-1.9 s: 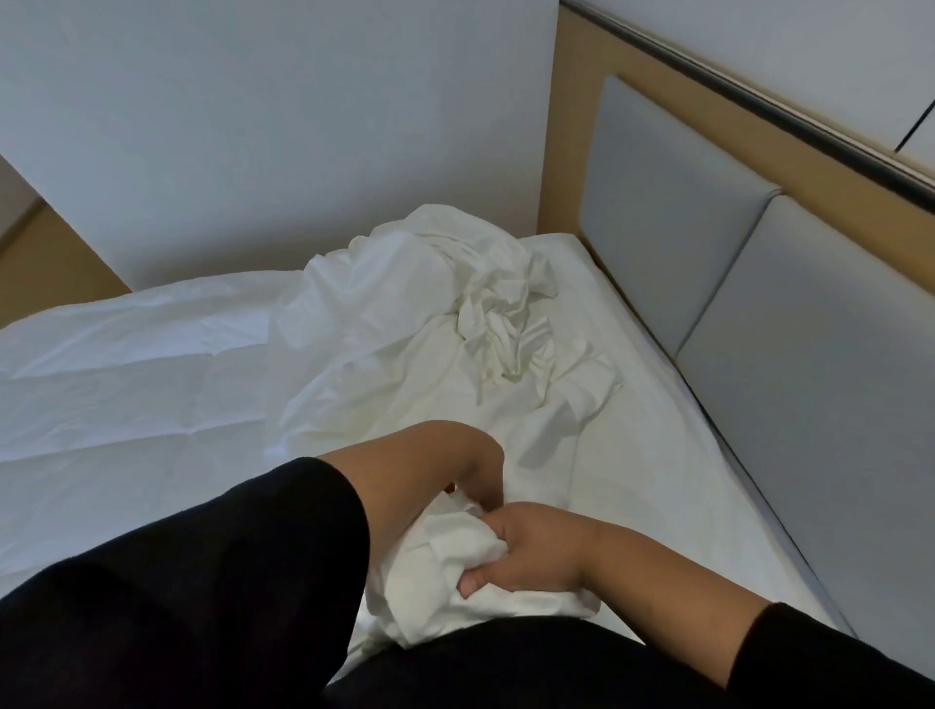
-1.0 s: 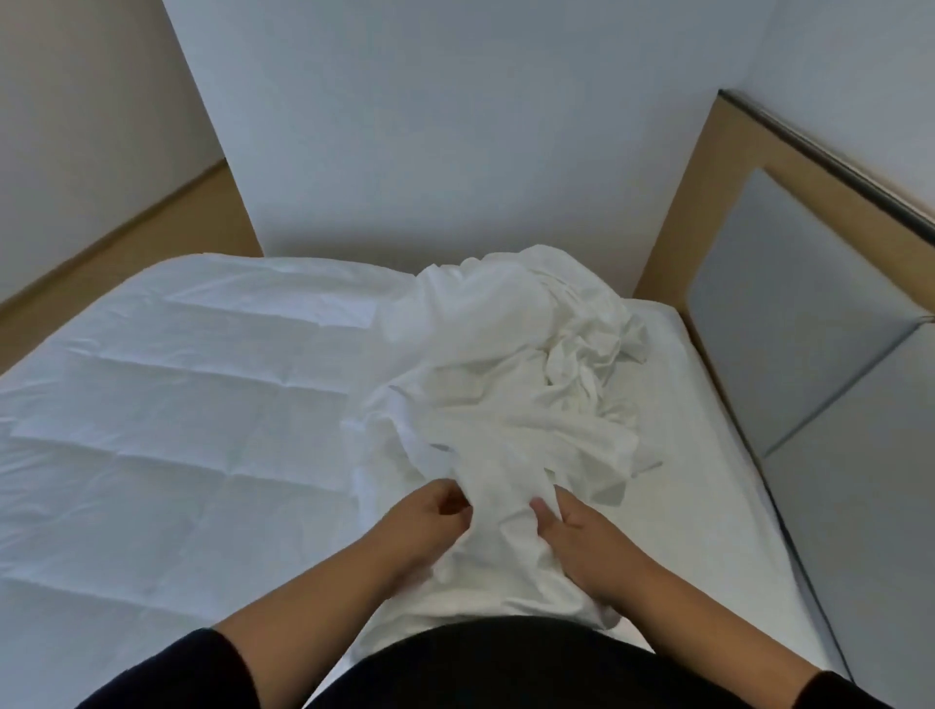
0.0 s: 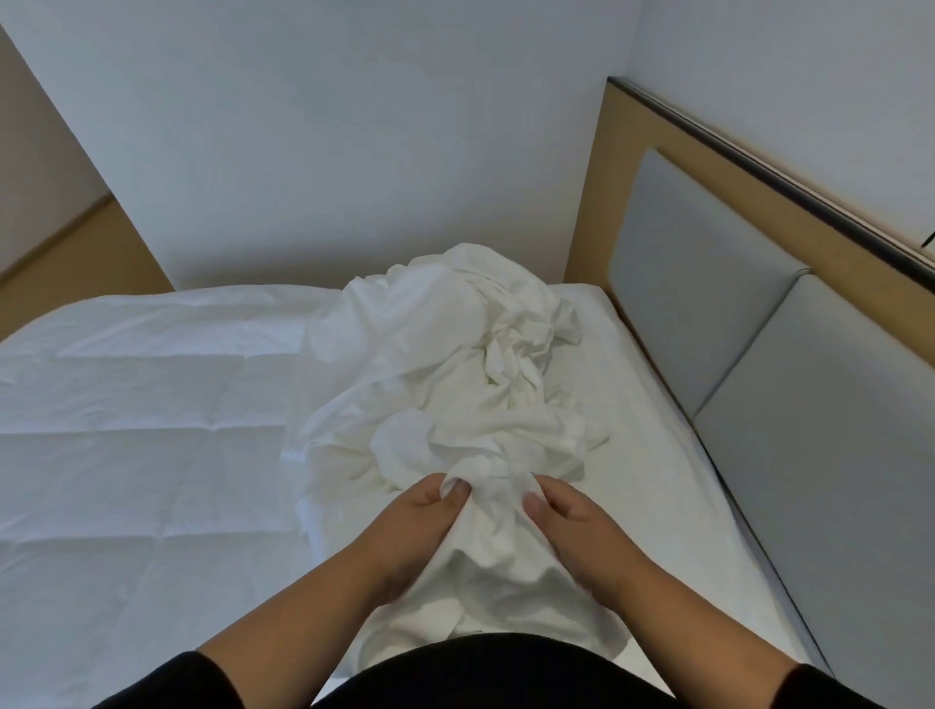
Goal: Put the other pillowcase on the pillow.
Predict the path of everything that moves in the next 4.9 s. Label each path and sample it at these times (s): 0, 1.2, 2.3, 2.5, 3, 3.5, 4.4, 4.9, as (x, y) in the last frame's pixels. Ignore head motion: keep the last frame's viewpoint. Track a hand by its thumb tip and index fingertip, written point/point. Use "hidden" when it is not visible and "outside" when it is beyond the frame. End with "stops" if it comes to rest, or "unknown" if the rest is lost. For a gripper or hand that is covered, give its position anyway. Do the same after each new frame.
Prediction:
crumpled white bedding cover: (453, 424) (429, 418) (404, 449) (416, 443) (415, 436) (430, 438) (438, 427) (446, 454)
left hand: (466, 469)/(484, 483) (453, 496)/(452, 511) (354, 578)/(373, 575) (357, 670)/(356, 690) (418, 520)/(382, 547) (412, 482)/(427, 493) (484, 489)/(474, 550) (436, 560)/(453, 568)
right hand: (520, 495)/(503, 488) (475, 451)/(494, 488) (498, 438)/(498, 458) (497, 461)/(495, 479) (455, 544)/(463, 527) (515, 495)/(511, 493) (493, 487)/(481, 483) (596, 363)/(598, 366)

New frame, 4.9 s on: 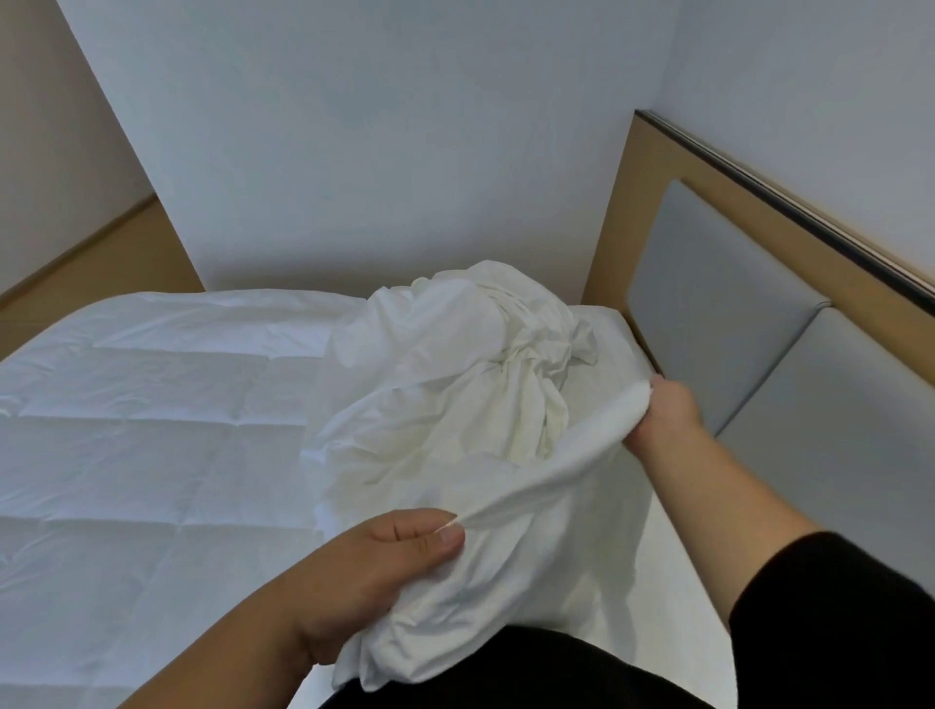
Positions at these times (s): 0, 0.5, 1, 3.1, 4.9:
crumpled white bedding cover: (475, 453) (444, 429) (444, 436) (467, 429) (450, 431)
left hand: (475, 539)/(486, 553) (461, 518)/(454, 533) (464, 503)/(473, 502) (512, 526)/(496, 511) unknown
right hand: (619, 379)/(620, 382) (462, 272)/(467, 251) (484, 524)/(471, 492) (554, 489)/(547, 488) (497, 469)/(513, 497)

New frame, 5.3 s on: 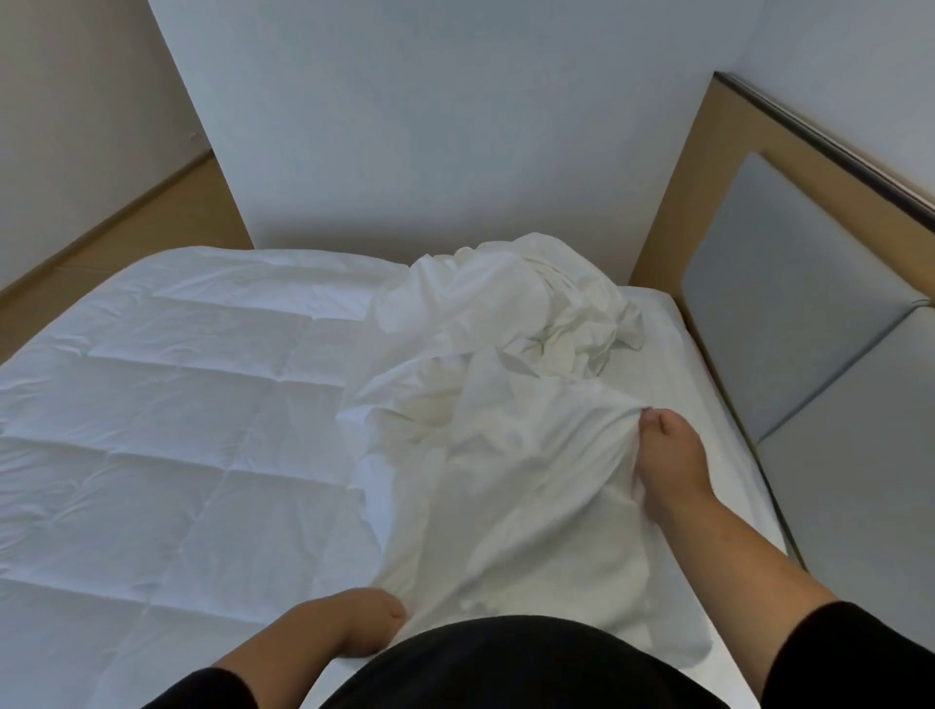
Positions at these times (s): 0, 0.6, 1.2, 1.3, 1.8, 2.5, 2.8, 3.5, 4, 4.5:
crumpled white bedding cover: (504, 424) (498, 409) (501, 404) (501, 407) (505, 411) (500, 404) (495, 407) (492, 409) (498, 394) (497, 402)
left hand: (404, 623)/(396, 638) (457, 505)/(452, 520) (546, 476)/(527, 479) (558, 488)/(548, 489) (492, 419)/(495, 442) (536, 475)/(544, 498) (518, 458)/(517, 488) (519, 573)/(507, 593) (509, 456)/(484, 485) (533, 495)/(523, 491)
right hand: (649, 412)/(634, 438) (573, 487)/(574, 507) (585, 465)/(568, 458) (577, 469)/(566, 461) (612, 638)/(620, 661) (559, 393)/(545, 412) (539, 519)/(524, 502) (590, 434)/(582, 457) (543, 485)/(557, 512) (562, 468)/(564, 494)

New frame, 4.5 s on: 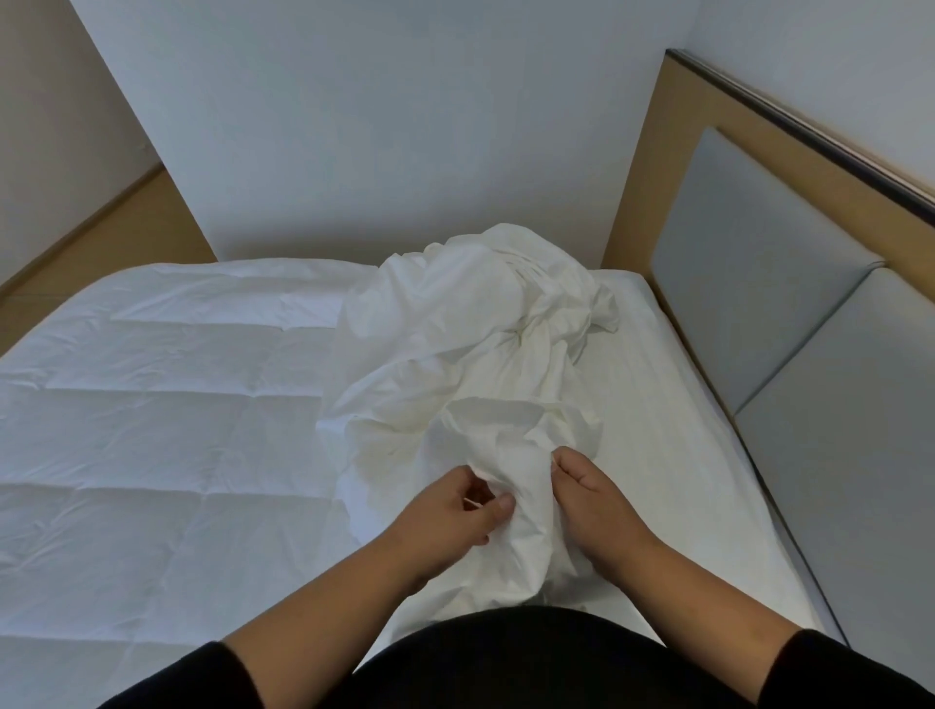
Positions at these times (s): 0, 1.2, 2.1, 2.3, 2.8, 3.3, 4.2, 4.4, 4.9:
crumpled white bedding cover: (470, 402) (479, 411) (466, 417) (464, 420) (455, 418) (449, 428) (464, 434) (459, 428) (457, 419)
left hand: (513, 494)/(504, 490) (475, 462)/(468, 501) (480, 480)/(470, 510) (415, 484)/(440, 498) (473, 575)/(489, 588) (369, 493)/(378, 535) (400, 480)/(407, 473) (375, 448)/(396, 455) (451, 456)/(471, 446)
right hand: (541, 462)/(545, 488) (558, 498)/(562, 522) (549, 500)/(539, 482) (489, 495)/(514, 516) (490, 438)/(490, 463) (464, 513)/(478, 541) (594, 435)/(574, 460) (527, 560)/(539, 596) (465, 499)/(456, 464)

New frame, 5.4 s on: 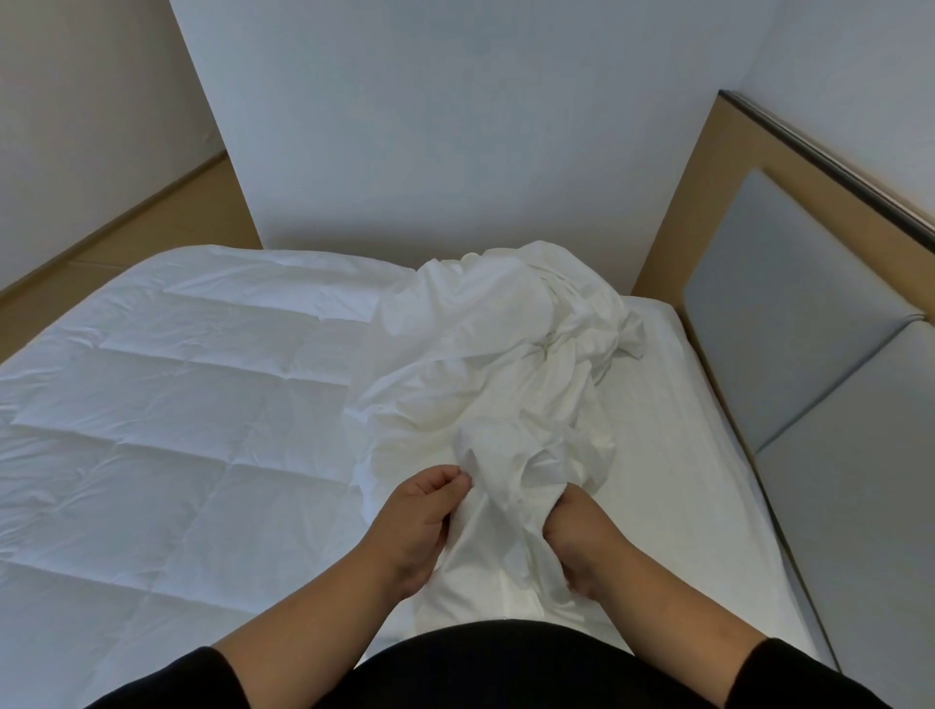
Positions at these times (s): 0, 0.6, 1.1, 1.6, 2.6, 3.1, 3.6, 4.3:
crumpled white bedding cover: (489, 409) (487, 413) (486, 408) (486, 412) (452, 411) (479, 406) (483, 404) (475, 406)
left hand: (466, 481)/(487, 489) (381, 424)/(395, 446) (434, 509)/(439, 524) (472, 550)/(471, 555) unknown
right hand: (503, 493)/(492, 488) (568, 452)/(551, 464) (521, 495)/(533, 505) (499, 479)/(512, 533) (484, 487)/(478, 488) (517, 496)/(542, 538) (551, 481)/(565, 517) (531, 494)/(523, 463)

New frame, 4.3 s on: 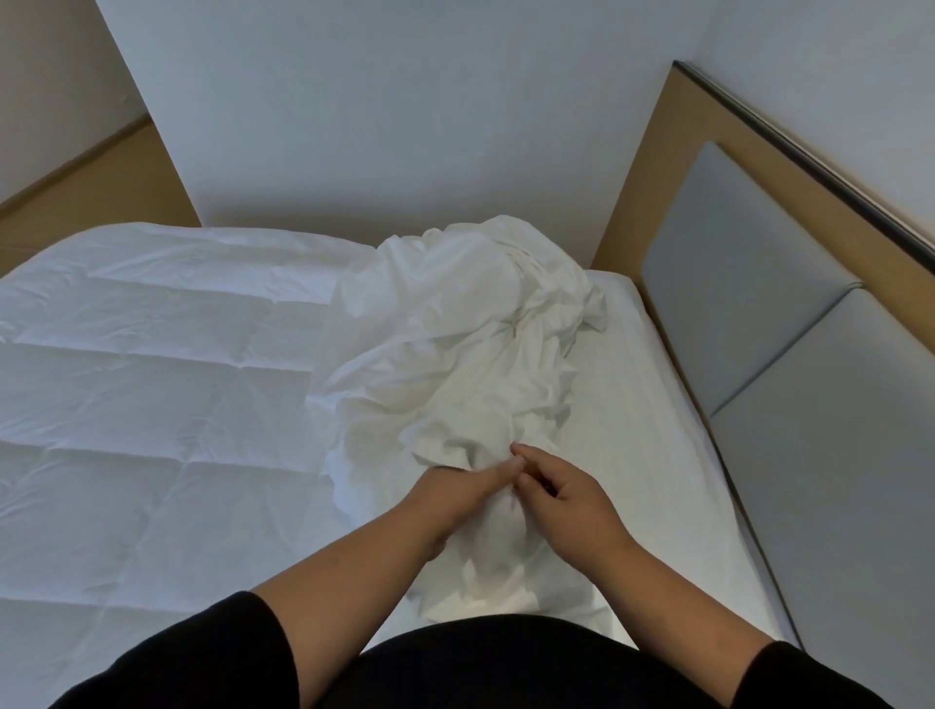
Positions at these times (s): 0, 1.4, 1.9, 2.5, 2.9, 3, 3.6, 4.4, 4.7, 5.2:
crumpled white bedding cover: (456, 392) (513, 463) (523, 461) (500, 459) (479, 453) (481, 458) (484, 434) (468, 445) (475, 457) (494, 389)
left hand: (524, 455)/(516, 463) (447, 587)/(450, 593) (460, 644)/(450, 623) (417, 697)/outside (434, 609)/(473, 620) (447, 584)/(464, 579) (490, 569)/(484, 547) (383, 670)/(334, 690) outside (519, 382)/(510, 427)
right hand: (516, 477)/(507, 447) (574, 416)/(567, 393) (573, 381)/(566, 343) (547, 296)/(553, 294) (531, 387)/(513, 375) (539, 420)/(522, 399) (522, 481)/(472, 454) (531, 208)/(510, 212) (548, 306)/(522, 297) (584, 554)/(591, 514)

